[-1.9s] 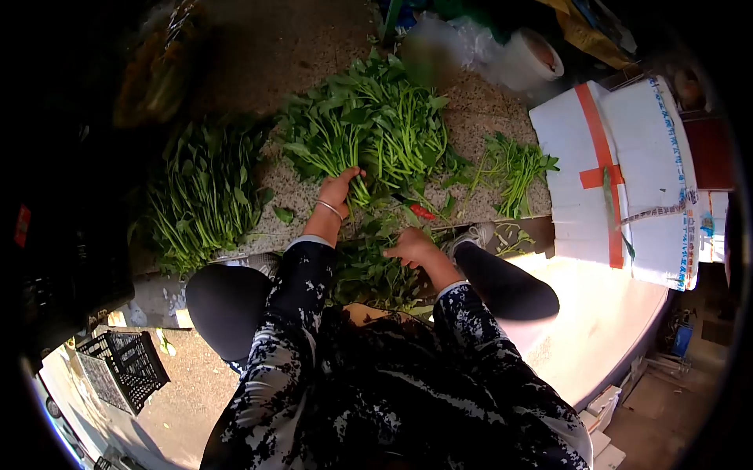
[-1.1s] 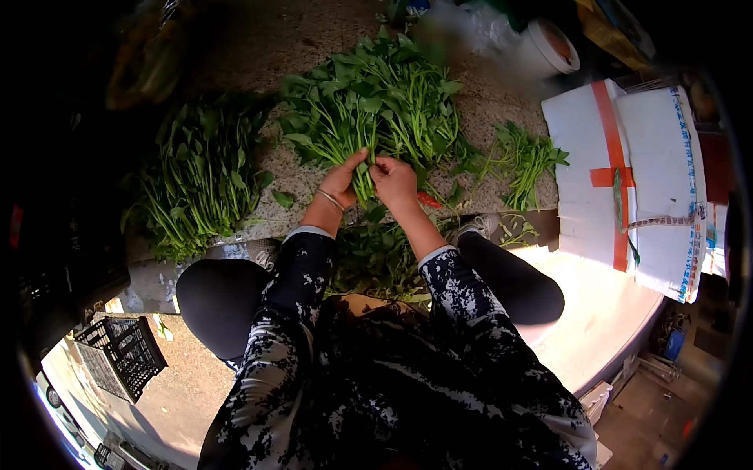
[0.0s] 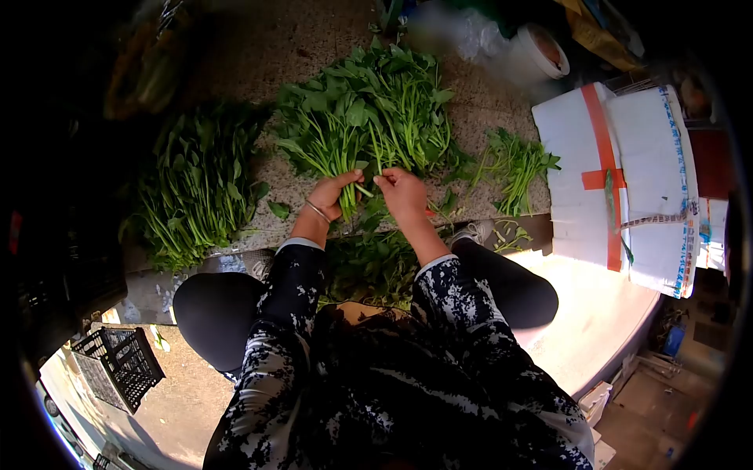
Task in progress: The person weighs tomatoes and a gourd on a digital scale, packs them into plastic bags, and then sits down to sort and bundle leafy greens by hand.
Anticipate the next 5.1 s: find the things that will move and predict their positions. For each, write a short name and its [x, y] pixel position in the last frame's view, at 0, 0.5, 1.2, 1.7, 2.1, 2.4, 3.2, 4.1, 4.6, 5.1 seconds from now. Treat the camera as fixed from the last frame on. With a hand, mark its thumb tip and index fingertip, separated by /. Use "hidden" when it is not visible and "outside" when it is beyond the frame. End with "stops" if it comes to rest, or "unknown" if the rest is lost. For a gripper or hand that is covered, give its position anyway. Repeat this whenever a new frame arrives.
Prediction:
large bunch of leafy greens: [326, 143] [325, 140] [320, 150] [318, 153] [319, 152] [319, 155] [320, 153] [316, 152] [308, 146] [319, 151]
left hand: [357, 166]/[360, 177] [349, 170]/[352, 176] [348, 179]/[355, 176] [347, 179]/[354, 178] [353, 178]/[353, 182] [353, 180]/[358, 183] [348, 181]/[355, 182] [344, 182]/[353, 184] [341, 179]/[344, 175] [350, 186]/[356, 185]
right hand: [381, 176]/[385, 175] [404, 158]/[410, 154] [381, 182]/[378, 177] [395, 177]/[395, 174] [359, 202]/[364, 200] [382, 235]/[391, 241] [368, 176]/[365, 181] [358, 190]/[362, 188] [370, 162]/[377, 163] [363, 195]/[367, 192]

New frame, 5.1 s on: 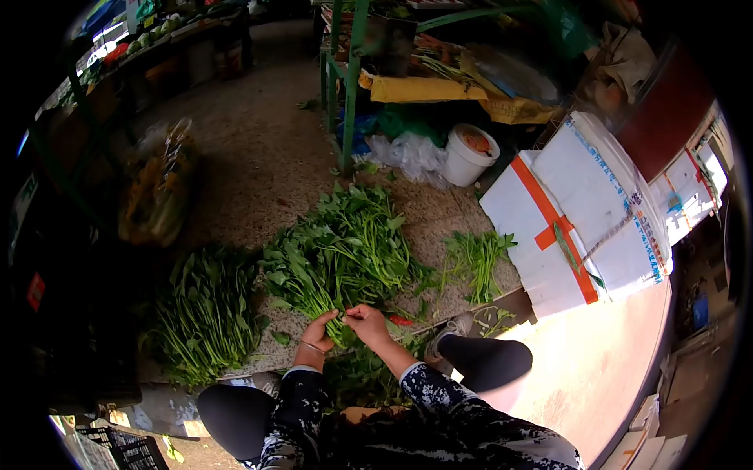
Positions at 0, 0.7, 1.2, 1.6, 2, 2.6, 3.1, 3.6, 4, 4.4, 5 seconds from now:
small handful of leafy green stems: hidden hidden hidden hidden hidden [381, 252] [375, 235] [380, 246] [368, 271] stops
left hand: [334, 311]/[339, 309] [336, 310]/[341, 313] [339, 315]/[344, 316] [333, 308]/[341, 309] [349, 314]/[356, 310] [341, 309]/[345, 312] [335, 303]/[337, 312] [335, 302]/[338, 309] [344, 310]/[350, 308] [354, 316]/[353, 317] [346, 314]/[350, 313]
right hand: [345, 316]/[348, 313] [361, 316]/[355, 324] [355, 321]/[353, 322] [371, 341]/[372, 347] [376, 317]/[356, 316] [381, 276]/[392, 272] [381, 260]/[393, 257] [376, 264]/[372, 267] [364, 292]/[359, 291] [351, 299]/[354, 302] [372, 293]/[372, 298]

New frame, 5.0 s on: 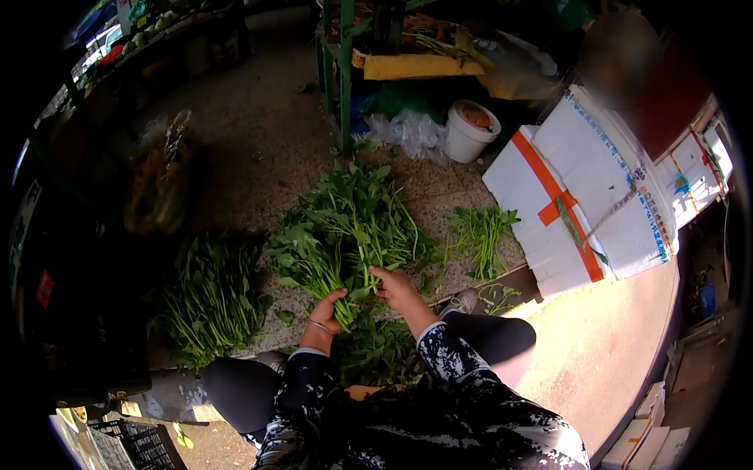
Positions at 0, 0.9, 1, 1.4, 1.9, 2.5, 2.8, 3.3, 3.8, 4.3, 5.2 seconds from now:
large bunch of leafy greens: [309, 263] [313, 268] [316, 267] [323, 264] [324, 260] [321, 261] [319, 263] [317, 258] [316, 260] [320, 275] [326, 280]
small handful of leafy green stems: [362, 244] [365, 249] [359, 254] [347, 253] hidden hidden hidden hidden hidden hidden hidden
single leafy green stem: hidden hidden hidden hidden [403, 216] [367, 229] [347, 248] hidden hidden hidden hidden
single leafy green stem: hidden hidden hidden hidden hidden hidden hidden [374, 191] [371, 130] [345, 284] hidden
left hand: [345, 289]/[349, 289] [347, 287]/[352, 288] [347, 285]/[352, 288] [349, 286]/[355, 288] [339, 289]/[344, 292] [343, 285]/[356, 278] [345, 291]/[353, 290] [342, 291]/[350, 291] [334, 287]/[339, 281] [339, 300]/[347, 297] [354, 309]/[360, 308]
right hand: [371, 268]/[372, 273] [368, 276]/[369, 275] [361, 283]/[363, 282] [354, 288]/[357, 286] [413, 239]/[417, 239] [373, 260]/[375, 257] [364, 260]/[363, 259] [377, 199]/[388, 211] [374, 161]/[373, 162] [358, 310]/[360, 310] [376, 313]/[373, 319]

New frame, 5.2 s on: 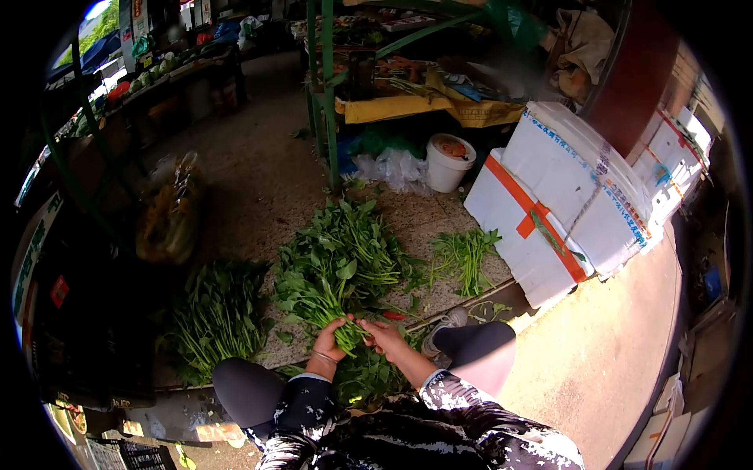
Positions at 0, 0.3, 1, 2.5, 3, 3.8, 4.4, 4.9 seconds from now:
large bunch of leafy greens: [319, 294] [317, 294] [318, 292] [316, 300] [287, 290] [301, 297] [269, 283] [264, 288]
left hand: [344, 319]/[349, 317] [340, 317]/[343, 315] [345, 317]/[352, 312] [338, 324]/[344, 323] [298, 317]/[302, 307] [316, 319]/[325, 312] [279, 315]/[282, 304] [271, 313]/[277, 299]
right hand: [363, 321]/[362, 329] [371, 330]/[375, 336] [376, 297]/[357, 303] [391, 288]/[401, 270] [386, 285]/[391, 290] [337, 292]/[347, 303] [360, 251]/[363, 252] [385, 266]/[388, 266]

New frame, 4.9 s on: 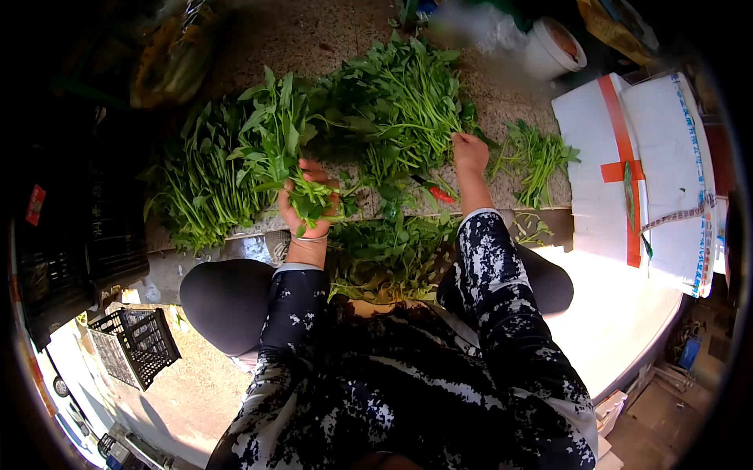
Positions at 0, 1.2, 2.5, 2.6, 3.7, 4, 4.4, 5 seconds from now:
large bunch of leafy greens: [280, 143] [327, 163] [285, 150] [289, 150] [305, 156] [321, 158] [328, 158] [318, 149]
small handful of leafy green stems: hidden hidden [369, 124] [372, 123] [382, 117] [343, 148] hidden hidden
left hand: [285, 183]/[298, 160] [346, 190]/[357, 178] [302, 186]/[310, 167] [305, 185]/[313, 167] [325, 179]/[337, 164] [340, 183]/[351, 171] [343, 187]/[357, 172] [339, 185]/[349, 169]
right hand: [455, 137]/[458, 138] [423, 161]/[424, 160] [392, 140]/[399, 128] [396, 143]/[405, 135] [385, 142]/[388, 139] [366, 182]/[365, 168] [375, 199]/[376, 189] [416, 207]/[421, 194]

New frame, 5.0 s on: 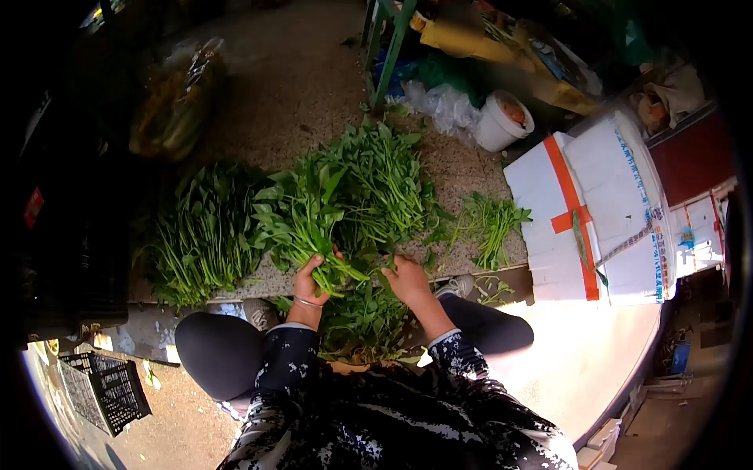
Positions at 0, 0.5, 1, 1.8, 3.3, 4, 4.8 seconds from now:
large bunch of leafy greens: [304, 223] [303, 228] [303, 233] [302, 235] [310, 235] [309, 235] [316, 241]
left hand: [320, 255]/[328, 242] [321, 262]/[329, 255] [315, 262]/[322, 253] [314, 262]/[324, 246] [324, 272]/[333, 267] [322, 265]/[329, 258] [332, 275]/[344, 263]
right hand: [384, 274]/[389, 264] [348, 268]/[351, 264] [394, 266]/[394, 273] [449, 188]/[447, 194] [347, 289]/[347, 278] [348, 271]/[352, 263] [375, 256]/[358, 253]

